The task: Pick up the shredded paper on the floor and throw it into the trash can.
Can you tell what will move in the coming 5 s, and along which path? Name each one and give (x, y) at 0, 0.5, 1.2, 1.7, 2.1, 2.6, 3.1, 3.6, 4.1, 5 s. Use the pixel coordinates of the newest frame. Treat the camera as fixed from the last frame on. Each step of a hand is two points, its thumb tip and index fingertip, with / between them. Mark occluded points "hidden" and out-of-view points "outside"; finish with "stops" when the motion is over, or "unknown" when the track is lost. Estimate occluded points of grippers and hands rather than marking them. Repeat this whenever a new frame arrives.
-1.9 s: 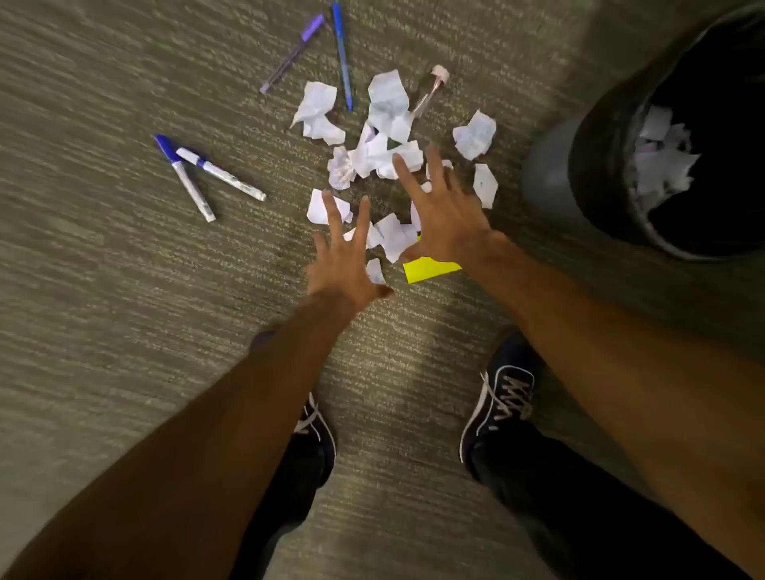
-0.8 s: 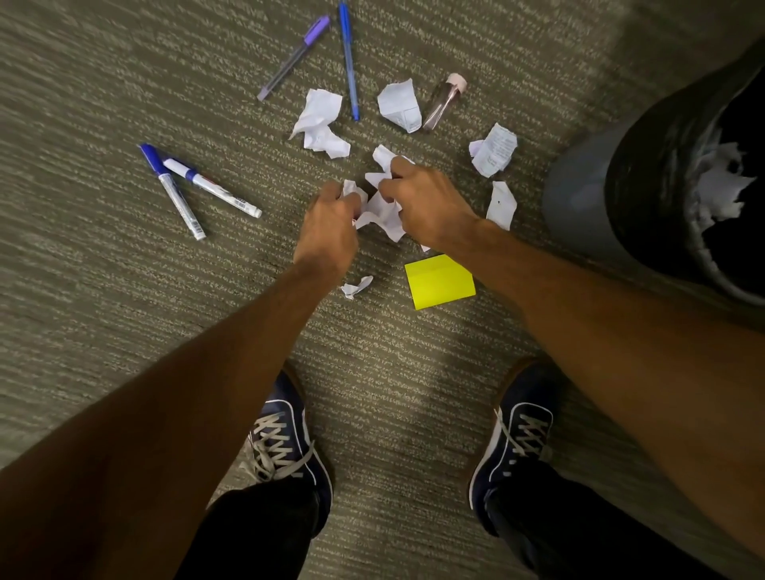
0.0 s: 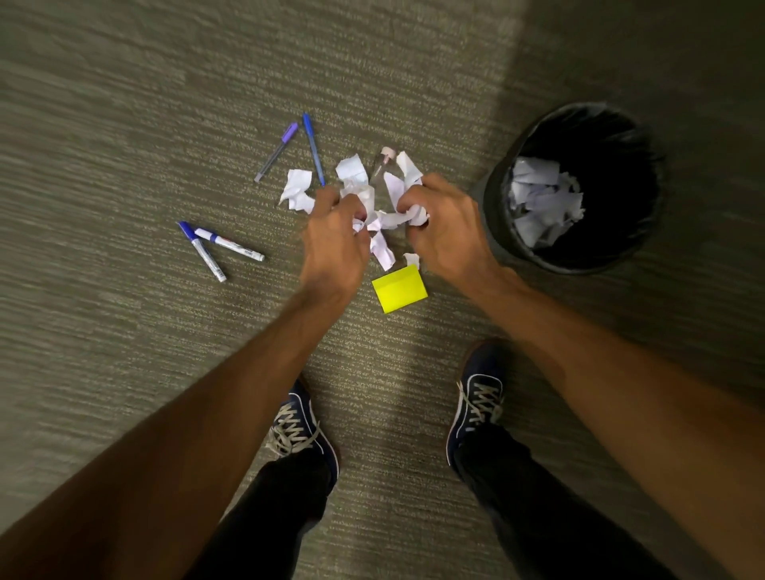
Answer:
bunch of white paper scraps: (362, 206) (635, 154) hidden hidden hidden hidden hidden hidden hidden hidden
bunch of white paper scraps: (403, 194) (708, 182) hidden hidden hidden hidden hidden hidden hidden hidden
small white paper scrap: (338, 303) (338, 303) (338, 303) (338, 303) (338, 303) (338, 303) (341, 278) (351, 255) (572, 185) hidden
bunch of white paper scraps: hidden (377, 235) (377, 235) (377, 235) (377, 235) (377, 235) (357, 231) (387, 242) (599, 203) hidden
left hand: (356, 228)/(359, 214) (528, 201)/(533, 194) (557, 194)/(570, 177) (415, 339)/(395, 295) (367, 338)/(337, 289) (336, 309)/(342, 289) (340, 283)/(332, 271) (357, 261)/(342, 248) (547, 209)/(531, 182) (471, 264)/(441, 203)
right hand: (416, 226)/(408, 215) (587, 224)/(585, 206) (606, 212)/(593, 191) (462, 265)/(451, 228) (390, 288)/(391, 237) (355, 280)/(361, 219) (366, 247)/(362, 239) (383, 251)/(381, 243) (577, 211)/(588, 190) (541, 237)/(535, 202)

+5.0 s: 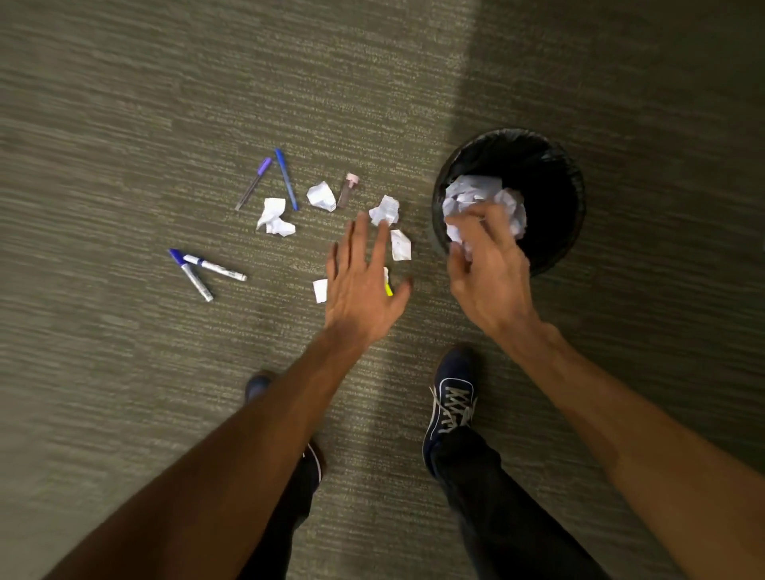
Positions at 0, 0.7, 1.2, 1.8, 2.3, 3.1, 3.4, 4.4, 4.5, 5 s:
bunch of white paper scraps: (320, 291) (320, 291) (320, 284) (300, 257) (284, 235) (353, 210) (497, 195) hidden hidden hidden
bunch of white paper scraps: (384, 212) (384, 212) (384, 212) (384, 212) (381, 236) (412, 212) (516, 221) hidden hidden hidden
left hand: (408, 275)/(379, 223) (337, 307)/(329, 269) (324, 288)/(322, 271) (298, 240)/(293, 236) (289, 242)/(282, 236) (357, 226)/(352, 222) (466, 222)/(473, 210) (327, 268)/(303, 232) (309, 274)/(285, 236) (298, 243)/(292, 218)
right hand: (458, 248)/(450, 219) (373, 280)/(396, 223) (384, 269)/(385, 261) (397, 236)/(375, 200) (392, 232)/(385, 235) (421, 224)/(411, 199) (528, 229)/(520, 207) (390, 233)/(373, 204) (364, 234)/(346, 209) (334, 217)/(316, 185)

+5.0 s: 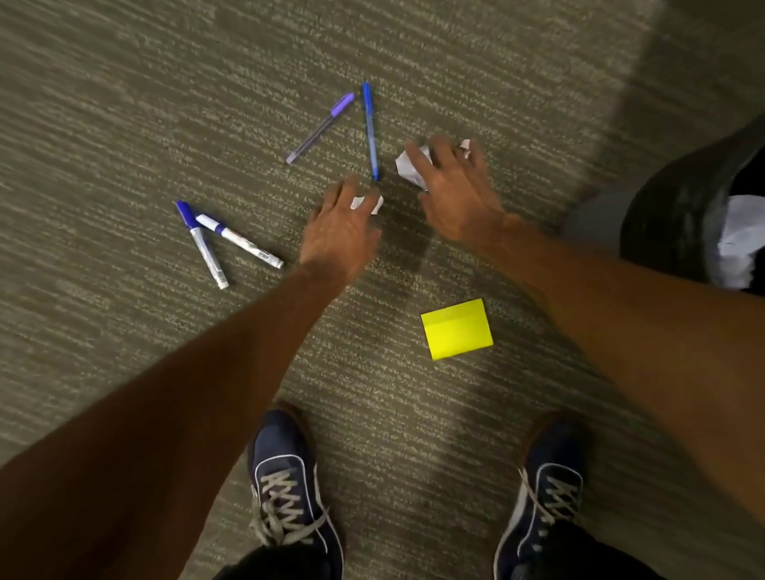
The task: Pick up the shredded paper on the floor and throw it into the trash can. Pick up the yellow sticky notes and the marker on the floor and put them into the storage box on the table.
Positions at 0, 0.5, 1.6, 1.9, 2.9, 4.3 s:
yellow sticky note pad: (457, 329) (457, 329) (457, 329) (457, 329) (457, 329) (430, 325)
small white paper scrap: (368, 205) (376, 213) outside outside hidden hidden
crumpled white paper scrap: (411, 166) (408, 185) outside outside hidden hidden
left hand: (375, 229)/(372, 189) (362, 229)/(365, 207) outside outside (477, 413)/(448, 319) (397, 324)/(398, 313)
right hand: (430, 200)/(417, 147) (434, 192)/(423, 188) outside outside (510, 388)/(506, 337) (463, 319)/(451, 309)

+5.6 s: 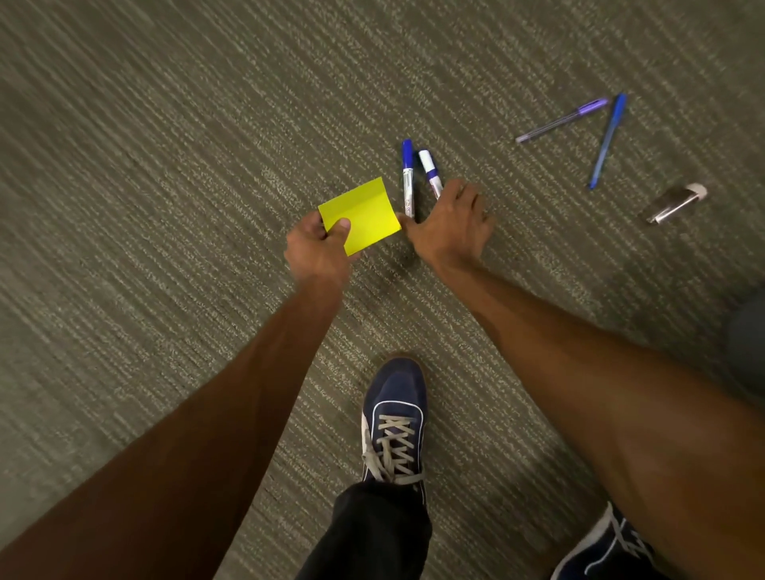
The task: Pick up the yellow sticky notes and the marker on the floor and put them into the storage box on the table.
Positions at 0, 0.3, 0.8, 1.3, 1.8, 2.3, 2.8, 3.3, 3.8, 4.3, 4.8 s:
yellow sticky note pad: (360, 216) (356, 214) (372, 218) (487, 136) hidden hidden hidden hidden hidden hidden hidden
pair of blue and white markers: (420, 179) (413, 178) (411, 190) (609, 101) hidden hidden hidden hidden hidden hidden hidden
left hand: (344, 222)/(344, 214) (342, 218)/(339, 208) (356, 223)/(355, 211) (463, 139)/(466, 112) unknown
right hand: (399, 217)/(449, 195) (409, 213)/(442, 185) (437, 208)/(439, 188) (609, 132)/(603, 137) unknown

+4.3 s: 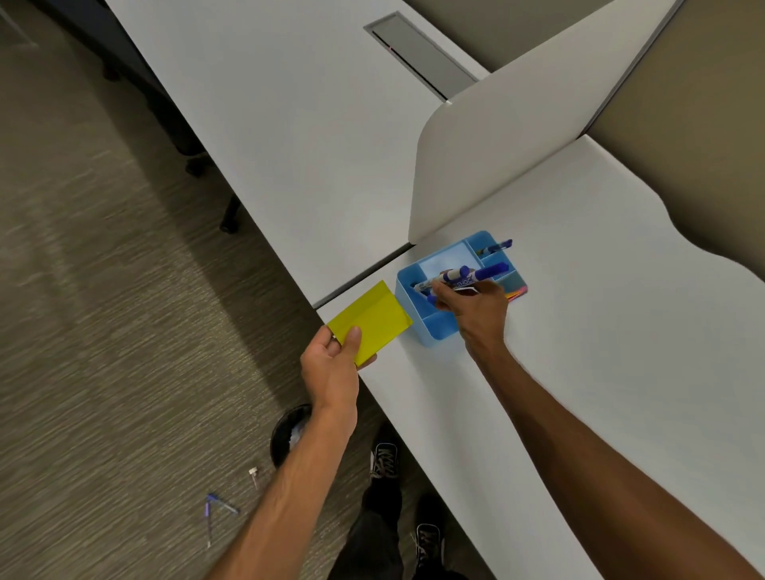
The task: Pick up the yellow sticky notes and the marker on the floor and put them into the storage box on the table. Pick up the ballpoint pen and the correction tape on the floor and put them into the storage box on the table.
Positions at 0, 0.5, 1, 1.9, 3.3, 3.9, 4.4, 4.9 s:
yellow sticky note pad: (371, 322) (368, 313) (369, 316) (467, 282) (496, 298) (491, 304) stops
pair of blue and white markers: (460, 279) (449, 278) (428, 282) hidden (427, 287) stops
left hand: (354, 330)/(354, 316) (353, 320)/(351, 306) (354, 323)/(353, 309) (436, 274)/(442, 276) (449, 320)/(426, 278) (411, 323)/(384, 278) (335, 379)/(294, 336) outside/(145, 570)
right hand: (437, 282)/(445, 280) (429, 277)/(440, 275) (431, 276)/(437, 272) (499, 291)/(502, 279) (508, 282)/(516, 290) (469, 299)/(491, 271) (381, 345)/(401, 286) (280, 503)/(278, 437)

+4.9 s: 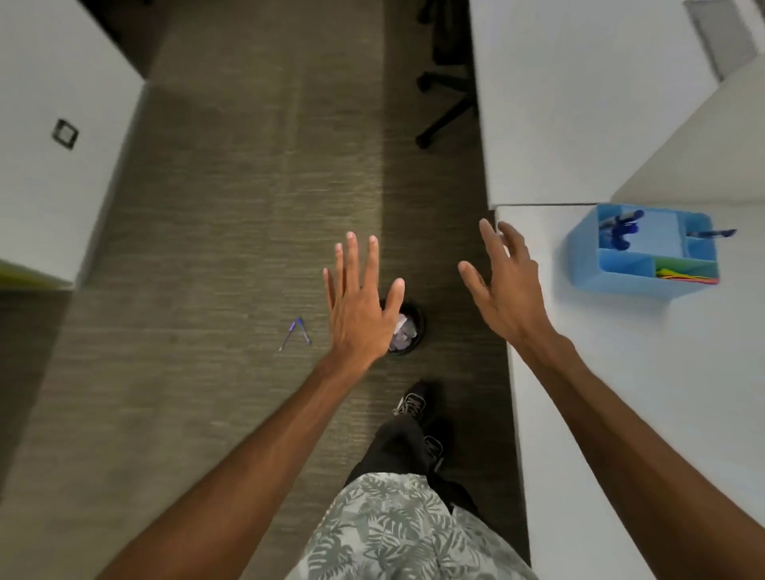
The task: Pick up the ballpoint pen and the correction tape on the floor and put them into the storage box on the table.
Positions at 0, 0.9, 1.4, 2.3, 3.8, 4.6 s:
pair of blue and purple ballpoint pens: (296, 331) (296, 331) (296, 331) (296, 331) (307, 324) (289, 306)
clear correction tape with pale cap: (333, 328) (333, 328) (333, 328) hidden (325, 325) (306, 307)
left hand: (399, 282)/(371, 239) (214, 326)/(191, 302) (267, 336)/(253, 319) (308, 335)/(286, 324) (310, 332)/(308, 328) (290, 307)/(296, 308)
right hand: (464, 260)/(486, 221) (264, 307)/(272, 283) (302, 319)/(307, 306) (320, 327)/(327, 315) (322, 324)/(323, 320) (304, 305)/(306, 300)

